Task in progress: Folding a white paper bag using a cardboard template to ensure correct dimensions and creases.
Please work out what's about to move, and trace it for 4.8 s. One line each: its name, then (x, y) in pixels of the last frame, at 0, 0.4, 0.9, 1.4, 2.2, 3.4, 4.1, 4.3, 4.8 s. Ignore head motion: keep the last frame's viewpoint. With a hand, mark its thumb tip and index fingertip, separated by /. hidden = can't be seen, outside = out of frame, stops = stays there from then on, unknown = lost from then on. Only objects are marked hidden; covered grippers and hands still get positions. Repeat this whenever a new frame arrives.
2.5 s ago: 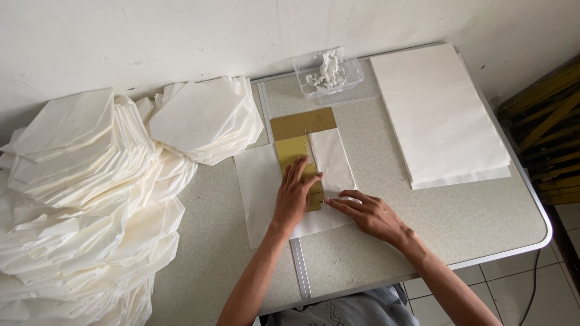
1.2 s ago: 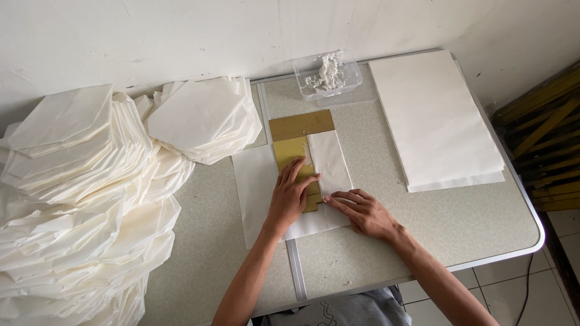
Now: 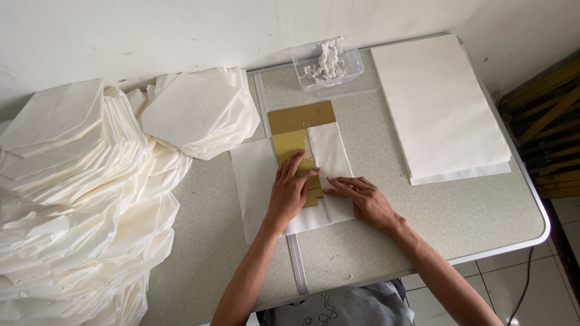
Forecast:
left hand: (305, 183)/(319, 171) (306, 183)/(319, 172) (302, 181)/(316, 170) (302, 181)/(316, 170) (303, 177)/(307, 156) (271, 180)/(243, 161) (260, 173)/(254, 137) (259, 172)/(261, 132) (295, 165)/(283, 131)
right hand: (352, 189)/(331, 177) (352, 200)/(325, 197) (347, 199)/(322, 197) (353, 188)/(335, 169) (338, 175)/(317, 165) (331, 159)/(324, 136) stops

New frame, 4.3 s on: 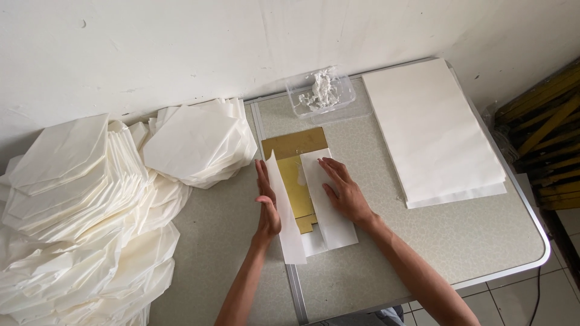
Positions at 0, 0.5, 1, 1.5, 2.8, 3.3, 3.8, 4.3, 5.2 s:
left hand: (255, 202)/(256, 161) (290, 194)/(278, 159) (313, 193)/(291, 156) (308, 168)/(293, 152) (294, 211)/(269, 208) (272, 229)/(280, 187) (290, 224)/(273, 188) (294, 223)/(273, 188) (338, 257)/(340, 241)
right hand: (327, 186)/(320, 161) (325, 184)/(321, 159) (325, 184)/(323, 156) (325, 184)/(324, 154) (325, 187)/(321, 159) (319, 211)/(317, 168) (328, 245)/(320, 190) (330, 246)/(323, 189) (333, 244)/(338, 186)

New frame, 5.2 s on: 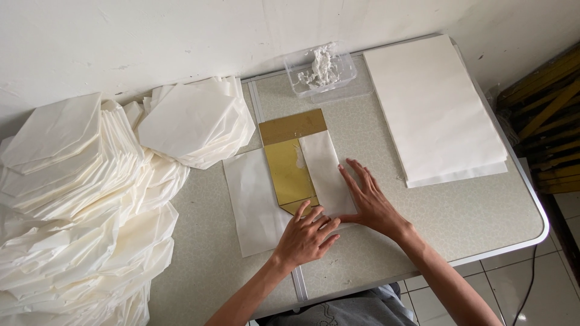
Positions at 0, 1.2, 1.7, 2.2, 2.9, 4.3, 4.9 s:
left hand: (336, 237)/(339, 222) (354, 253)/(356, 216) (357, 256)/(355, 215) (360, 256)/(356, 218) (262, 187)/(259, 169) (246, 186)/(239, 166) (242, 189)/(231, 186)
right hand: (331, 225)/(337, 167) (347, 204)/(348, 146) (329, 202)/(329, 133) (322, 138)/(369, 92) (324, 167)/(319, 143) stops

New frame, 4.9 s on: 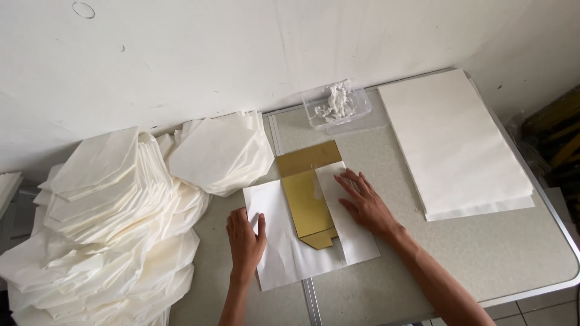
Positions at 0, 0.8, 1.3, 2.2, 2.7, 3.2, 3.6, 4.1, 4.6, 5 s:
gold cardboard template: (305, 183) (305, 183) (305, 183) (305, 183) (305, 183) (305, 183) (305, 183) (312, 156) stops
left hand: (261, 216)/(251, 214) (323, 198)/(320, 202) (337, 197)/(333, 197) (350, 258)/(333, 211) (330, 210)/(337, 191) (323, 176)/(326, 160) (310, 171)/(311, 154) (316, 170)/(311, 153) (312, 164)/(311, 152) (318, 167)/(311, 152)
right hand: (340, 200)/(336, 176) (338, 200)/(342, 170) (340, 200)/(342, 171) (338, 199)/(345, 167) (339, 200)/(346, 165) (339, 199)/(347, 163) (322, 194)/(345, 149) (320, 180)/(347, 135) (322, 184)/(351, 141) (321, 187)/(347, 141)

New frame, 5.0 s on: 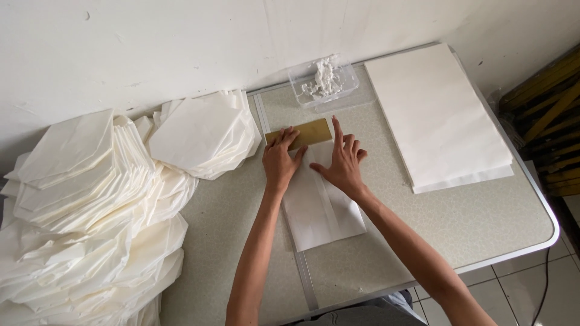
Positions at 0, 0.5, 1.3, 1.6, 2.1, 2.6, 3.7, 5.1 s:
left hand: (307, 146)/(299, 132) (306, 147)/(299, 131) (298, 193)/(273, 183) (298, 190)/(278, 181) (289, 188)/(289, 180) (295, 194)/(275, 161) (313, 162)/(326, 149) (364, 227)/(341, 177)
right hand: (310, 167)/(336, 119) (321, 210)/(337, 153) (326, 184)/(344, 147) (336, 181)/(357, 147) (346, 183)/(362, 139) (332, 181)/(350, 133) (341, 205)/(345, 153) (345, 205)/(350, 141)

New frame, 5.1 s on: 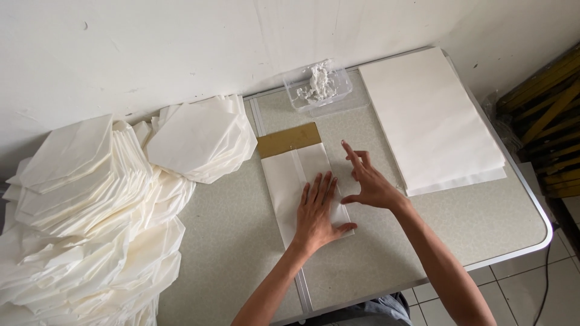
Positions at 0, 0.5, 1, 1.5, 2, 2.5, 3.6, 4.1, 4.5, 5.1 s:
left hand: (359, 229)/(336, 179) (285, 187)/(290, 165) (287, 185)/(282, 164) (278, 184)/(279, 171) (294, 234)/(294, 230) (268, 248)/(284, 235) (306, 212)/(313, 207) (281, 220)/(287, 218) (282, 219)/(285, 219) (269, 224)/(286, 218)
right hand: (340, 207)/(345, 143) (292, 197)/(294, 149) (277, 226)/(284, 165) (290, 251)/(292, 188) (344, 207)/(329, 193) (355, 219)/(344, 203) (328, 200)/(304, 178) (342, 200)/(322, 180) (333, 257)/(315, 200) (337, 239)/(304, 207)

